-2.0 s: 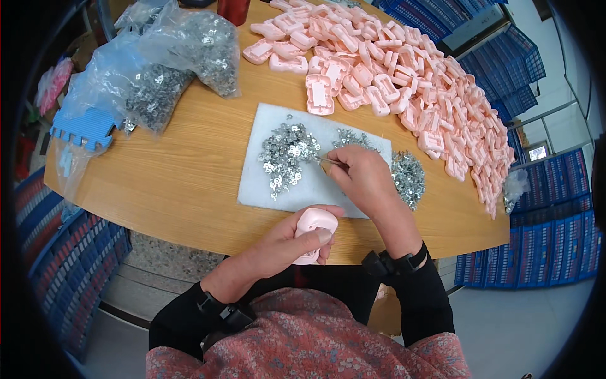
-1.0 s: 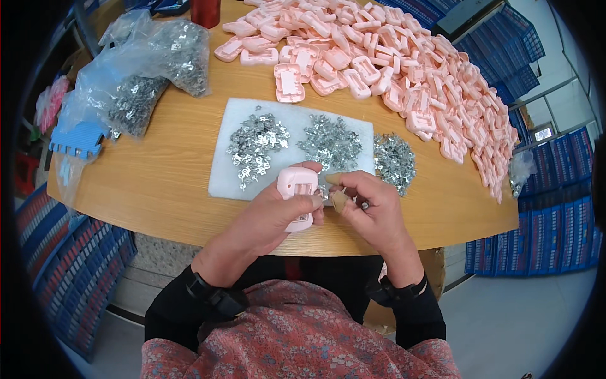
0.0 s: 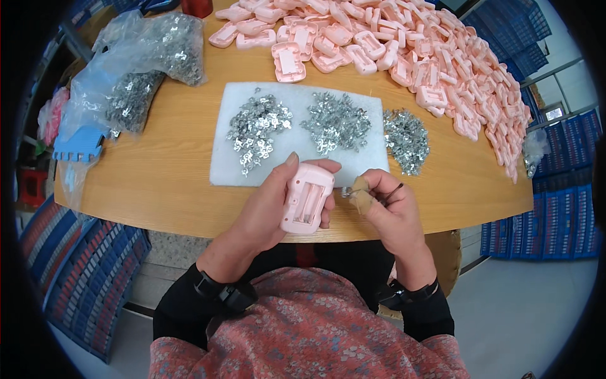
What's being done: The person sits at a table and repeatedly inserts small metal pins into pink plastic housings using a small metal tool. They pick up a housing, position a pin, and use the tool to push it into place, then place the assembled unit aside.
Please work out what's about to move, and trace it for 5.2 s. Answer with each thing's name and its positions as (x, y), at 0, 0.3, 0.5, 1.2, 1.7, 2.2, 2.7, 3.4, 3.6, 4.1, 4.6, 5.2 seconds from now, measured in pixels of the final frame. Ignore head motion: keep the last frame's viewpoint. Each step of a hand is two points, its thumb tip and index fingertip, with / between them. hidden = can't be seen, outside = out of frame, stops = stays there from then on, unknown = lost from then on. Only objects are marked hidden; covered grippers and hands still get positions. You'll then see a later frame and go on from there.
pink plastic housing: (308, 198) (309, 193) (309, 193) (308, 191) (305, 191) (305, 192) (306, 192) (294, 204) (296, 204) (295, 204) (299, 201) (310, 181)
metal tweezers: (379, 194) (375, 214) (370, 220) (379, 211) (376, 209) (378, 207) (377, 187) (389, 170) (409, 169) (372, 153) (388, 160) (371, 186)
small metal contact pin: (346, 192) (342, 222) (335, 227) (346, 213) (342, 209) (343, 205) (349, 176) hidden hidden hidden hidden hidden
small metal contact pin: hidden hidden hidden hidden hidden hidden hidden hidden hidden (355, 146) (369, 156) (338, 187)
left hand: (289, 154)/(336, 170) (293, 148)/(339, 162) (291, 148)/(339, 161) (288, 150)/(332, 160) (287, 149)/(330, 160) (288, 150)/(331, 161) (287, 151)/(328, 162) (269, 162)/(315, 173) (272, 161)/(317, 174) (270, 162)/(317, 172) (295, 172)/(320, 171) (334, 191)/(331, 160)
right hand: (352, 198)/(352, 191) (352, 226)/(349, 220) (346, 233)/(344, 227) (354, 218)/(352, 215) (352, 214)/(350, 209) (351, 211)/(350, 206) (360, 187)/(361, 181) (377, 172)/(383, 164) (399, 168)/(403, 158) (368, 156)/(368, 144) (375, 162)/(374, 159) (345, 192)/(344, 186)

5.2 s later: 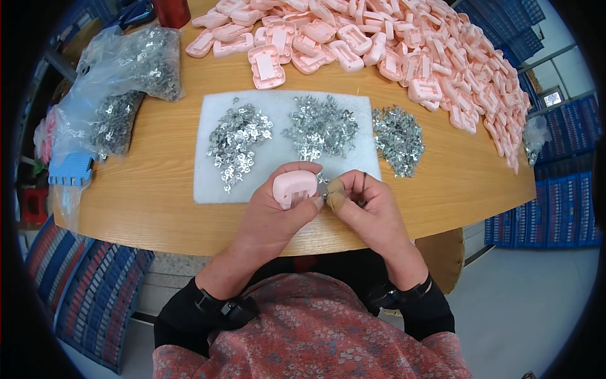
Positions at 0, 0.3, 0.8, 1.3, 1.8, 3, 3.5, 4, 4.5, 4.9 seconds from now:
pink plastic housing: (294, 193) (297, 208) (296, 213) (300, 212) (303, 212) (307, 213) (309, 219) (315, 223) (318, 221) (277, 206)
metal tweezers: (360, 194) (363, 196) (338, 197) (322, 195) (325, 194) (341, 208) (360, 195) (371, 196) (368, 197) (363, 208)
left hand: (319, 203)/(316, 169) (290, 176)/(319, 175) (280, 172)/(317, 183) (284, 171)/(319, 188) (286, 172)/(324, 187) (292, 171)/(329, 190) (293, 177)/(327, 182) (316, 215)/(321, 186) (316, 212)/(320, 188) (280, 187)/(305, 183)
right hand: (332, 202)/(331, 196) (336, 204)/(336, 196) (316, 204)/(313, 187) (317, 202)/(316, 188) (325, 204)/(325, 191) (334, 209)/(332, 194) (328, 197)/(320, 189) (333, 204)/(327, 197) (334, 204)/(328, 195) (337, 208)/(334, 199)

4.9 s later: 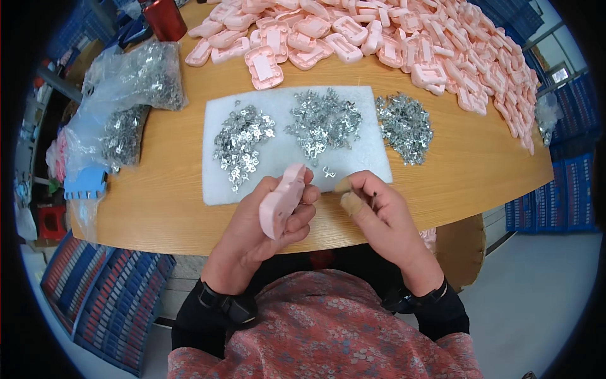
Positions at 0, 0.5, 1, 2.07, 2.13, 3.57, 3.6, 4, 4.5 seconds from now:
pink plastic housing: (282, 202) (277, 203) (286, 219) (237, 229) (236, 228) (290, 205) (290, 205) (294, 204) (301, 195)
metal tweezers: (370, 199) (343, 207) (350, 192) (265, 161) (265, 160) (308, 184) (308, 184) (302, 183) (317, 179)
small metal contact pin: hidden hidden hidden (249, 166) (249, 164) (288, 187) (288, 187) hidden hidden
left hand: (284, 183)/(309, 177) (275, 178)/(304, 175) (295, 198)/(319, 203) (235, 217)/(252, 198) (236, 216)/(253, 194) (267, 169)/(304, 167) (267, 169)/(304, 167) (273, 171)/(308, 170) (277, 161)/(314, 168)
right hand: (344, 200)/(341, 191) (322, 204)/(310, 188) (317, 203)/(320, 196) (275, 165)/(270, 156) (275, 165)/(273, 156) (307, 190)/(303, 176) (307, 190)/(303, 176) (304, 187)/(306, 174) (317, 184)/(306, 165)

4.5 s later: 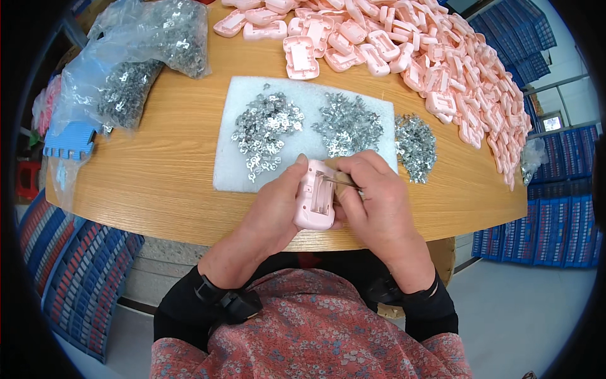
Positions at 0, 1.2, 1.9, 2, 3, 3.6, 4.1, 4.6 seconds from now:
pink plastic housing: (317, 195) (317, 197) (316, 198) (315, 198) (325, 202) (312, 191) (300, 144) (288, 122)
metal tweezers: (345, 183) (356, 177) (338, 190) (338, 190) (346, 195) (324, 182) (322, 152) (349, 163)
left hand: (299, 157)/(333, 171) (302, 158)/(337, 172) (304, 157)/(337, 169) (304, 158)/(336, 169) (306, 165)/(333, 176) (308, 157)/(316, 156) (311, 154)/(295, 126) (297, 129)/(288, 111)
right hand: (343, 187)/(337, 167) (357, 188)/(360, 175) (352, 200)/(348, 190) (352, 201)/(346, 188) (349, 199)/(341, 171) (335, 196)/(325, 161) (333, 173)/(327, 148) (358, 180)/(353, 159)

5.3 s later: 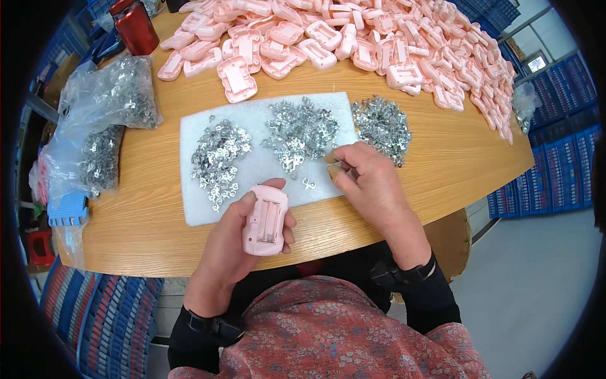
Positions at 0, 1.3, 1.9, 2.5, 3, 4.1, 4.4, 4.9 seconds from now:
pink plastic housing: (265, 221) (265, 227) (274, 210) (280, 207) (253, 215) (254, 215) (258, 212) (262, 210)
metal tweezers: (347, 169) (295, 165) (340, 190) (344, 204) (348, 164) (314, 165) (319, 201) (329, 206)
left hand: (248, 191)/(282, 184) (265, 205)/(283, 191) (287, 192)/(285, 173) (299, 202)/(291, 176) (273, 205)/(262, 181) (274, 208)/(263, 181) (283, 209)/(269, 177) (287, 212)/(275, 178)
right hand: (337, 172)/(335, 160) (303, 173)/(301, 161) (322, 201)/(315, 182) (324, 207)/(323, 193) (342, 170)/(339, 156) (308, 175)/(307, 161) (304, 211)/(305, 197) (309, 210)/(311, 199)

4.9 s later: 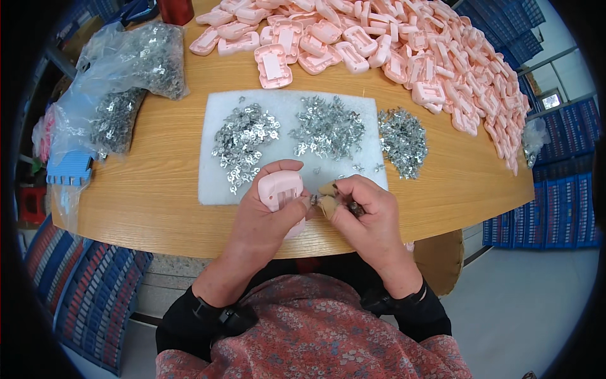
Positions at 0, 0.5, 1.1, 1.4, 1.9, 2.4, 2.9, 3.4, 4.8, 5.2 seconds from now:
pink plastic housing: (282, 198) (294, 218) (304, 232) (304, 232) (310, 237) (318, 236) (291, 224) (290, 232) hidden hidden
metal tweezers: (349, 204) (349, 198) (311, 211) (343, 202) (336, 208) (352, 194) (354, 210) (356, 203) hidden (364, 181)
pink plastic housing: (273, 66) (273, 66) (273, 66) (273, 66) (273, 66) (273, 66) (273, 66) (273, 66) (265, 40) (252, 188)
left hand: (308, 204)/(299, 169) (293, 188)/(313, 182) (301, 194)/(326, 204) (299, 188)/(325, 198) (307, 191)/(335, 198) (312, 221)/(325, 200) (297, 201)/(329, 202) (292, 201)/(320, 215) (277, 44)/(257, 23) (241, 172)/(280, 148)
right hand: (329, 205)/(333, 194) (331, 209)/(331, 202) (329, 219)/(324, 205) (337, 214)/(334, 200) (324, 220)/(321, 207) (332, 211)/(326, 209) (331, 216)/(328, 193) (333, 219)/(329, 204) (433, 242)/(432, 234) (355, 185)/(354, 172)

